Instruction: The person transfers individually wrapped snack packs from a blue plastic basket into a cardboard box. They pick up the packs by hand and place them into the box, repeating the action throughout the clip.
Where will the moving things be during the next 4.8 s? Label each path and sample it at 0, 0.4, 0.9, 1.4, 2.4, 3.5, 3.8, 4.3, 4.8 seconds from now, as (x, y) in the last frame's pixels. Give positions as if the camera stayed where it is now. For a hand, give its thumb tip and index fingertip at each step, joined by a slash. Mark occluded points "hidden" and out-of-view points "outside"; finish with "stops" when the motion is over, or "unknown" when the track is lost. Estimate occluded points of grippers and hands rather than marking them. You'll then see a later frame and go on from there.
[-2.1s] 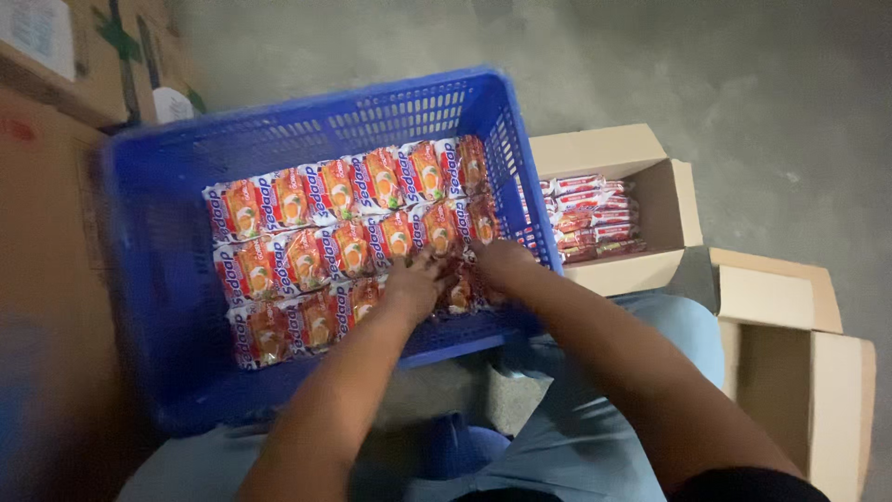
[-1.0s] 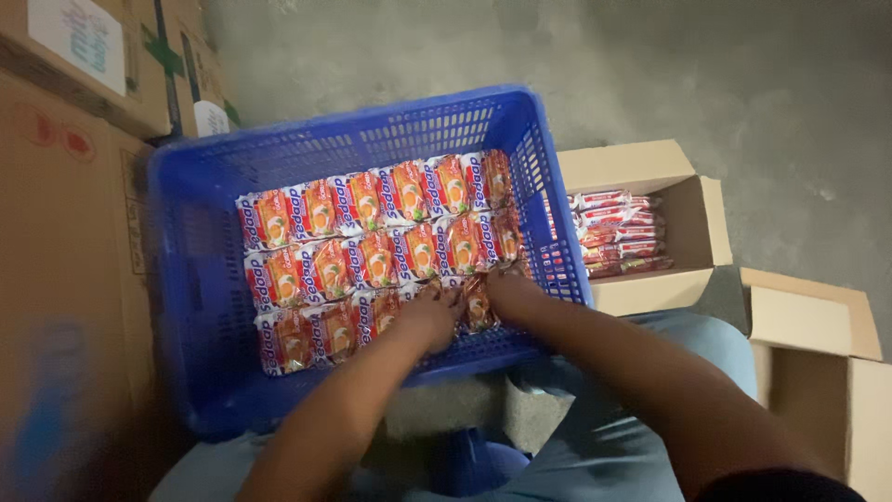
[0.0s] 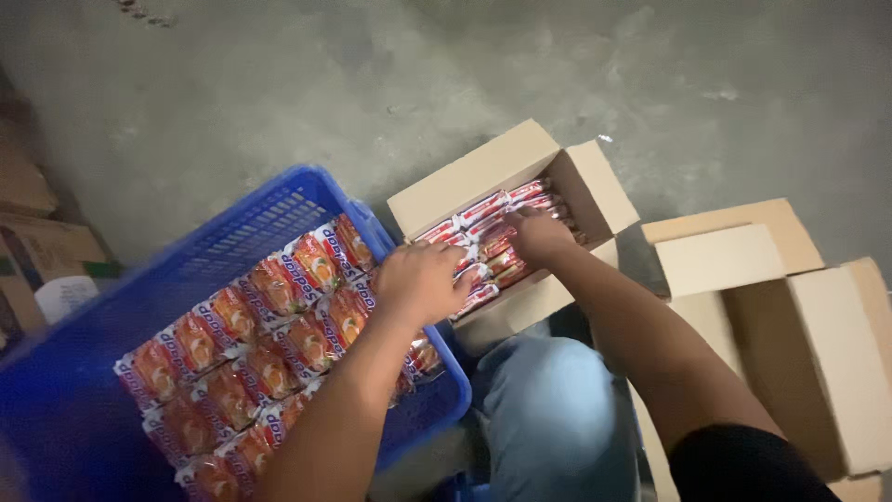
orange and white Sedaap noodle pack: hidden (526, 209) (532, 225) (465, 349) (151, 384) (111, 356) (129, 350) (164, 355) (164, 355)
left hand: (468, 276)/(460, 258) (461, 281)/(457, 263) (453, 273)/(465, 244) (441, 340)/(439, 291) (63, 488)/(14, 480) (146, 363)/(149, 343) (148, 365)/(153, 341) (277, 266)/(265, 234) (317, 300)/(311, 278)
right hand: (513, 238)/(504, 220) (511, 236)/(507, 222) (546, 244)/(546, 227) (472, 309)/(461, 293) (179, 370)/(191, 342) (173, 339)/(179, 328) (349, 250)/(322, 222) (330, 230)/(324, 185) (387, 221)/(388, 206)

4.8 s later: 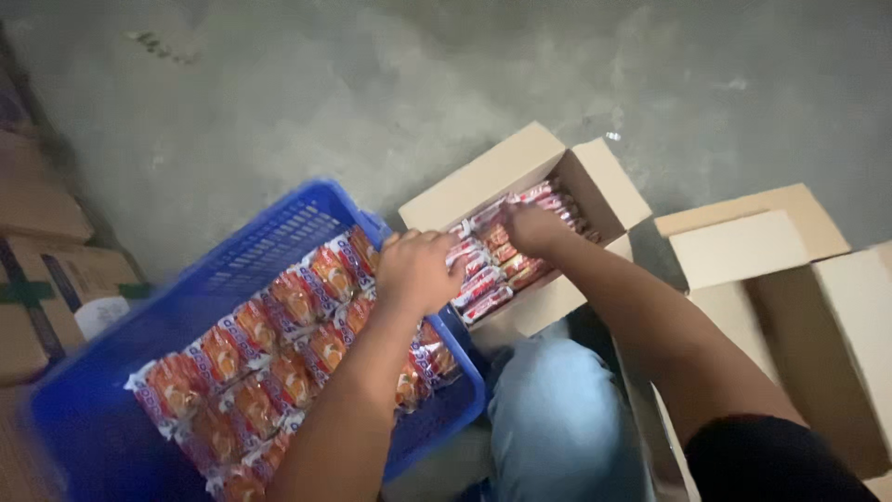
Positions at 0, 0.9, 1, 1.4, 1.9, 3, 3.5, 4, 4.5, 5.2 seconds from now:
orange and white Sedaap noodle pack: (499, 213) (305, 219) (287, 212) (467, 249) (385, 262) (328, 259) stops
orange and white Sedaap noodle pack: hidden hidden hidden hidden hidden hidden hidden hidden (571, 250) (680, 217)
left hand: (462, 260)/(456, 242) (303, 290)/(302, 281) (299, 254)/(278, 242) (460, 250)/(435, 218) (392, 286)/(368, 287) (331, 270)/(333, 252) (545, 240)/(545, 223) (607, 270)/(597, 255) (610, 265)/(600, 255) (622, 211)/(611, 195)
right hand: (507, 224)/(506, 213) (331, 218)/(339, 206) (316, 213)/(321, 194) (483, 228)/(480, 191) (400, 271)/(415, 247) (472, 271)/(453, 252) (601, 247)/(593, 226) (611, 274)/(607, 266) (570, 254)/(571, 243) (733, 227)/(720, 222)

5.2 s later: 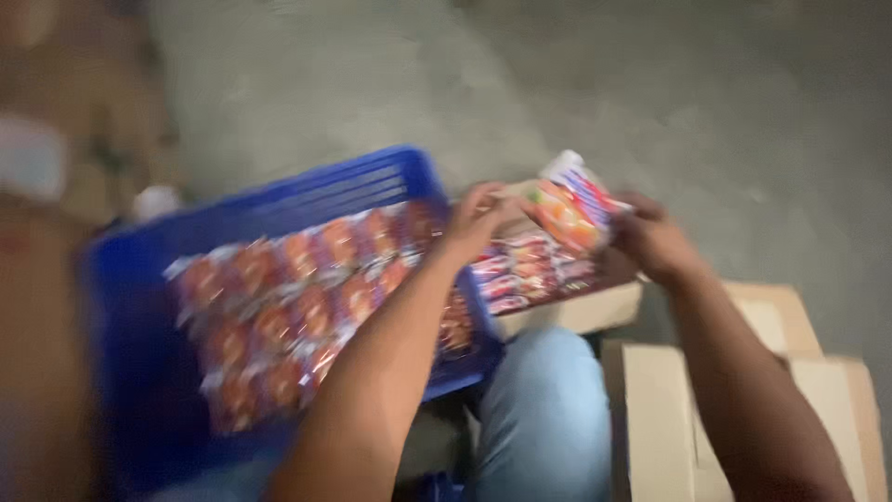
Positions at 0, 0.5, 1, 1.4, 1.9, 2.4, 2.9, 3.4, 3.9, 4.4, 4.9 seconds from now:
orange and white Sedaap noodle pack: (571, 205) (391, 280) (291, 288) (296, 261) (282, 250) (281, 263) stops
orange and white Sedaap noodle pack: hidden hidden hidden hidden hidden hidden hidden (495, 248) (516, 233) (553, 236) (311, 278)
left hand: (510, 202)/(503, 187) (390, 294)/(385, 259) (283, 291)/(273, 281) (284, 299)/(260, 252) (272, 287)/(268, 251) (326, 249)/(320, 221) (508, 268)/(501, 239) (511, 261)/(505, 233) (510, 255)/(502, 235) (459, 246)/(452, 206) (321, 274)/(293, 250)
right hand: (615, 212)/(605, 207) (410, 238)/(414, 201) (313, 320)/(305, 295) (327, 278)/(320, 258) (299, 296)/(283, 245) (472, 216)/(464, 191) (536, 282)/(535, 269) (485, 261)/(492, 243) (529, 241)/(524, 234) (588, 209)/(584, 205) (358, 260)/(362, 232)

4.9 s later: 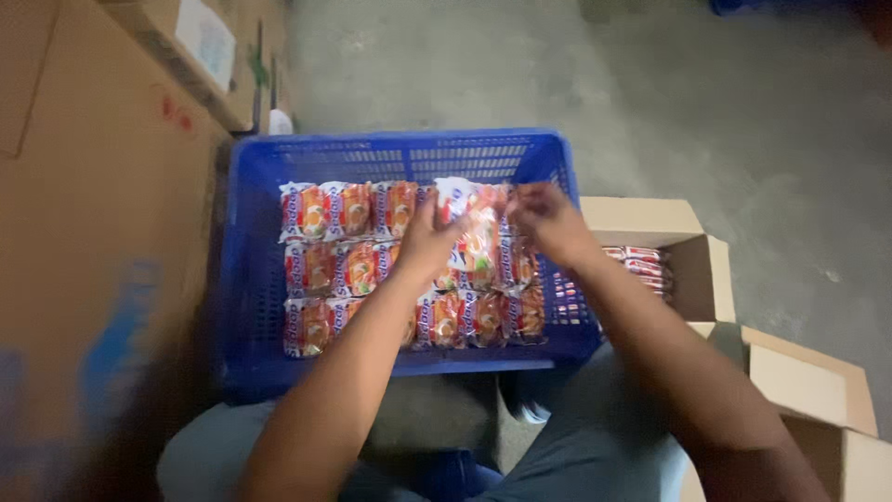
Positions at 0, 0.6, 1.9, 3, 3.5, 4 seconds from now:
orange and white Sedaap noodle pack: (471, 223) (457, 210) (433, 210) stops
orange and white Sedaap noodle pack: hidden hidden hidden (579, 257) (689, 268) (537, 245)
left hand: (473, 223)/(439, 197) (406, 236)/(414, 203) (620, 258)/(638, 239) (637, 269)/(644, 246) (640, 217)/(645, 209) (539, 251)/(533, 236)
right hand: (510, 219)/(514, 196) (465, 220)/(475, 207) (654, 246)/(648, 234) (591, 271)/(587, 257) (706, 262)/(693, 222) (584, 240)/(601, 201)

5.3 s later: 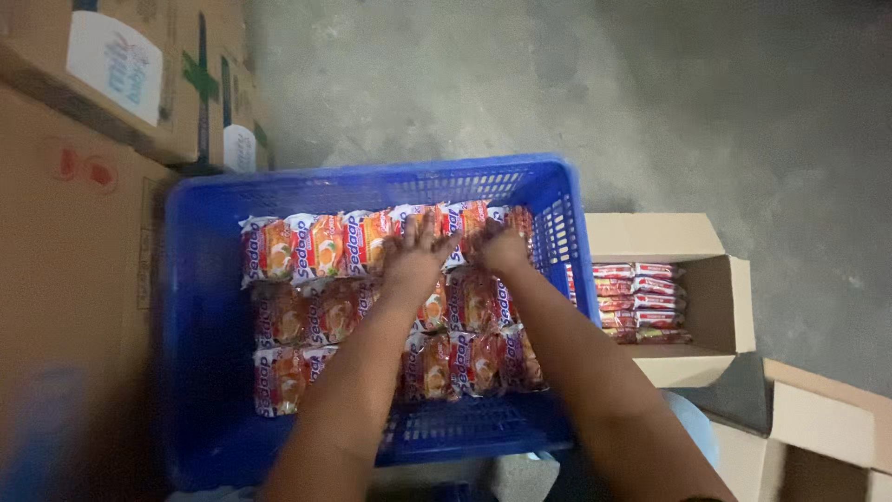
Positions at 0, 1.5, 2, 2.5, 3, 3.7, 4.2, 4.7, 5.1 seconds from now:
orange and white Sedaap noodle pack: hidden (565, 304) (597, 297) (682, 334) (481, 270) (508, 252) (509, 233) (508, 230) (501, 230)
left hand: (433, 264)/(460, 231) (621, 313)/(605, 292) (636, 301)/(622, 292) (666, 305)/(664, 271) (462, 281)/(452, 260) (467, 279)/(473, 245) (463, 266)/(472, 235) (462, 265)/(472, 236) (569, 282)/(579, 261)
right hand: (478, 243)/(485, 240) (562, 330)/(560, 313) (616, 304)/(613, 297) (712, 342)/(700, 302) (498, 356)/(522, 294) (518, 263)/(506, 267) (506, 259)/(506, 257) (502, 245)/(503, 251) (702, 274)/(663, 251)

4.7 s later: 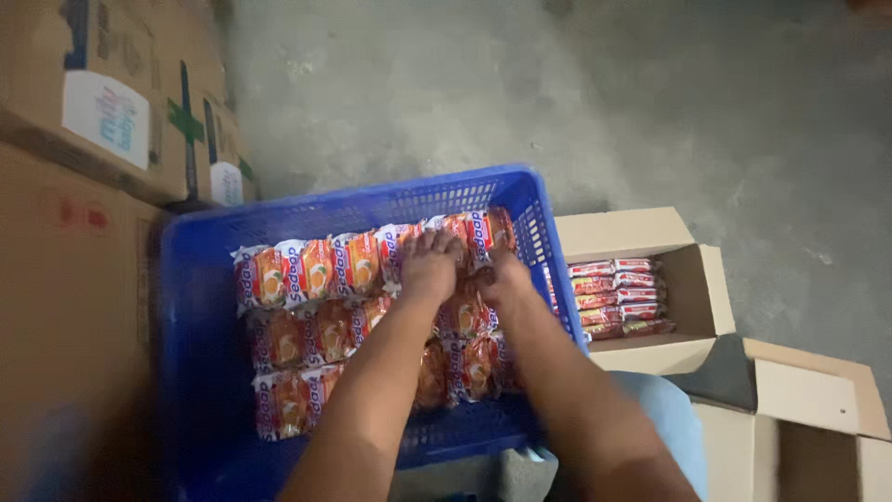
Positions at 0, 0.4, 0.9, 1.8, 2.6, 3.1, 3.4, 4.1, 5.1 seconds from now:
orange and white Sedaap noodle pack: hidden hidden (595, 343) (636, 270) (450, 435) (365, 408) (270, 410) (229, 363) (249, 361)
left hand: (451, 273)/(457, 245) (548, 275)/(555, 255) (607, 327)/(600, 297) (610, 330)/(607, 277) (431, 354)/(435, 355) (342, 417)/(346, 404) (244, 389)/(228, 360) (282, 325)/(284, 313) (424, 295)/(420, 267)
right hand: (486, 250)/(488, 256) (661, 252)/(627, 236) (587, 343)/(582, 330) (623, 289)/(623, 290) (520, 335)/(522, 306) (403, 373)/(430, 331) (338, 367)/(350, 341) (292, 350)/(284, 342) (534, 246)/(542, 221)

